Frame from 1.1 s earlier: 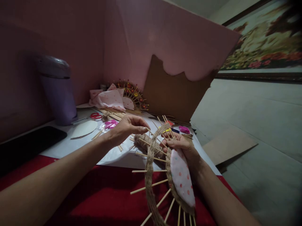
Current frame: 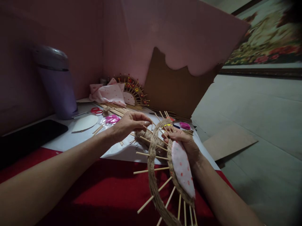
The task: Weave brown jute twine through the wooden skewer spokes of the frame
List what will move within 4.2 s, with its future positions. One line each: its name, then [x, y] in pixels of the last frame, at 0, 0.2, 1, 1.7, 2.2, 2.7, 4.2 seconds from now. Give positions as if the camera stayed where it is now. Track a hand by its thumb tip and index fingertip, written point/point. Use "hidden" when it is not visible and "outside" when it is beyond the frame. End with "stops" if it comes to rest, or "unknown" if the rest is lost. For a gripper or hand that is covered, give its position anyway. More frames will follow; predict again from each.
fan-shaped skewer frame with dotted fabric center: [168, 166] [169, 165] [167, 161] [168, 156] [167, 156] [168, 155] [168, 158]
brown jute twine strand: [152, 124] [152, 123] [150, 122] [153, 128] [151, 122] [151, 121] [146, 112]
left hand: [151, 125]/[152, 125] [150, 125]/[152, 124] [150, 122]/[149, 124] [154, 126]/[151, 130] [152, 120]/[147, 124] [152, 119]/[147, 123] [144, 114]/[145, 111]
right hand: [170, 136]/[166, 129] [169, 135]/[166, 129] [169, 135]/[166, 128] [170, 143]/[163, 133] [170, 141]/[163, 133] [170, 139]/[164, 132] [170, 136]/[166, 129]

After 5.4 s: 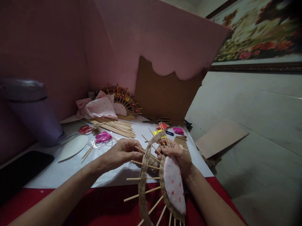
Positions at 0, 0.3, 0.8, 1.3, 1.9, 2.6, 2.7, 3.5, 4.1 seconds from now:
fan-shaped skewer frame with dotted fabric center: [161, 179] [159, 177] [157, 175] [157, 173] [157, 172] [156, 168] [156, 166] [158, 158] [161, 156]
brown jute twine strand: [143, 154] [143, 152] [140, 149] [140, 147] [138, 144] [139, 144] [139, 143] [139, 150] [143, 150]
left hand: [144, 156]/[144, 157] [144, 152]/[144, 153] [142, 153]/[141, 151] [143, 149]/[140, 150] [142, 145]/[141, 147] [143, 146]/[143, 145] [144, 147]/[143, 145] [146, 153]/[146, 149] [147, 155]/[148, 151]
right hand: [164, 152]/[161, 143] [162, 151]/[160, 143] [161, 147]/[159, 141] [161, 146]/[160, 140] [162, 145]/[161, 139] [166, 142]/[165, 137] [166, 141]/[166, 137] [169, 140]/[169, 136] [168, 140]/[167, 138]

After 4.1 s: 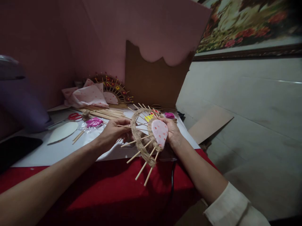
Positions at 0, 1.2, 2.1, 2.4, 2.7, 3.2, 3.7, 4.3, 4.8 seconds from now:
fan-shaped skewer frame with dotted fabric center: [151, 134] [156, 128] [157, 125] [157, 124] [155, 124] [156, 123] [154, 124] [155, 127] [156, 127]
brown jute twine strand: [131, 126] [138, 128] [140, 137] [141, 137] [142, 137] [144, 137] [143, 136] stops
left hand: [135, 128]/[136, 127] [137, 130]/[139, 129] [145, 138]/[141, 141] [146, 139]/[142, 142] [147, 139]/[142, 142] [147, 139]/[142, 142] [146, 138]/[147, 136] [142, 135]/[145, 137] [141, 137]/[144, 140]
right hand: [157, 118]/[156, 117] [158, 119]/[155, 118] [168, 112]/[167, 110] [169, 111]/[168, 109] [169, 112]/[168, 109] [169, 112]/[169, 109] [167, 113]/[167, 112] [163, 117]/[160, 117] [163, 116]/[160, 116]

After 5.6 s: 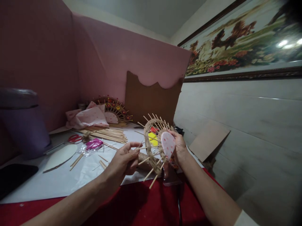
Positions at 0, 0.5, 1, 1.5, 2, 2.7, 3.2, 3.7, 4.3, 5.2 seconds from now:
fan-shaped skewer frame with dotted fabric center: [159, 144] [160, 144] [158, 147] [157, 149] [155, 154] [157, 152] [161, 149] [159, 148] [160, 149] [161, 159]
brown jute twine strand: [142, 147] [138, 147] [138, 140] [137, 141] [137, 147] [139, 147] [148, 160] [146, 162] [144, 161] [127, 130]
left hand: [141, 150]/[140, 148] [139, 150]/[138, 153] [131, 141]/[125, 147] [128, 141]/[126, 144] [142, 149]/[141, 149] [141, 149]/[139, 147] [151, 162]/[148, 168] [151, 164]/[148, 169] [147, 163]/[145, 169] [123, 136]/[121, 124]
right hand: [167, 131]/[166, 130] [168, 130]/[167, 128] [166, 131]/[165, 129] [165, 132]/[164, 130] [163, 133]/[161, 130] [163, 134]/[161, 132] [164, 134]/[162, 132] [164, 134]/[162, 132] [165, 133]/[162, 132] [161, 134]/[161, 131]

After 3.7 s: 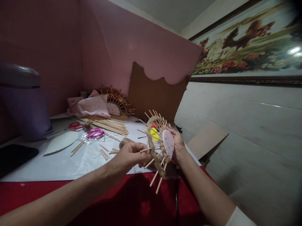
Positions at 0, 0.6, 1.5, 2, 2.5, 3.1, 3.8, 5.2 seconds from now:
fan-shaped skewer frame with dotted fabric center: [160, 143] [161, 144] [161, 153] [161, 153] [166, 143] [163, 144] [161, 143] [161, 139]
brown jute twine strand: [150, 154] [148, 153] [132, 121] [120, 121] [120, 133] [145, 137] [146, 140] [146, 147]
left hand: [155, 156]/[152, 161] [152, 155]/[149, 160] [127, 127]/[126, 115] [114, 119]/[110, 112] [115, 130]/[108, 134] [144, 139]/[146, 138] [141, 137]/[134, 139] [145, 147]/[143, 150]
right hand: [167, 129]/[165, 127] [167, 129]/[164, 127] [164, 129]/[164, 126] [164, 131]/[162, 127] [170, 127]/[168, 125] [168, 128]/[166, 126] [168, 128]/[166, 126] [172, 126]/[170, 123]

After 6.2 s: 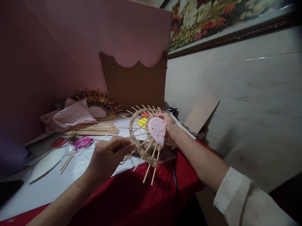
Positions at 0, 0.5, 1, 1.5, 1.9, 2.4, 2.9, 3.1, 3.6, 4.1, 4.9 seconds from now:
brown jute twine strand: [133, 144] [133, 145] [131, 143] [132, 143] [132, 143] [132, 144] [132, 143] [132, 143] [133, 143] [134, 144] [127, 150]
left hand: [131, 146]/[131, 148] [133, 147]/[133, 148] [130, 147]/[129, 147] [130, 146]/[130, 147] [131, 145]/[130, 146] [131, 145]/[130, 147] [130, 145]/[131, 146] [131, 145]/[131, 147] [131, 146]/[131, 146] [131, 148]/[131, 147] [125, 151]/[124, 158]

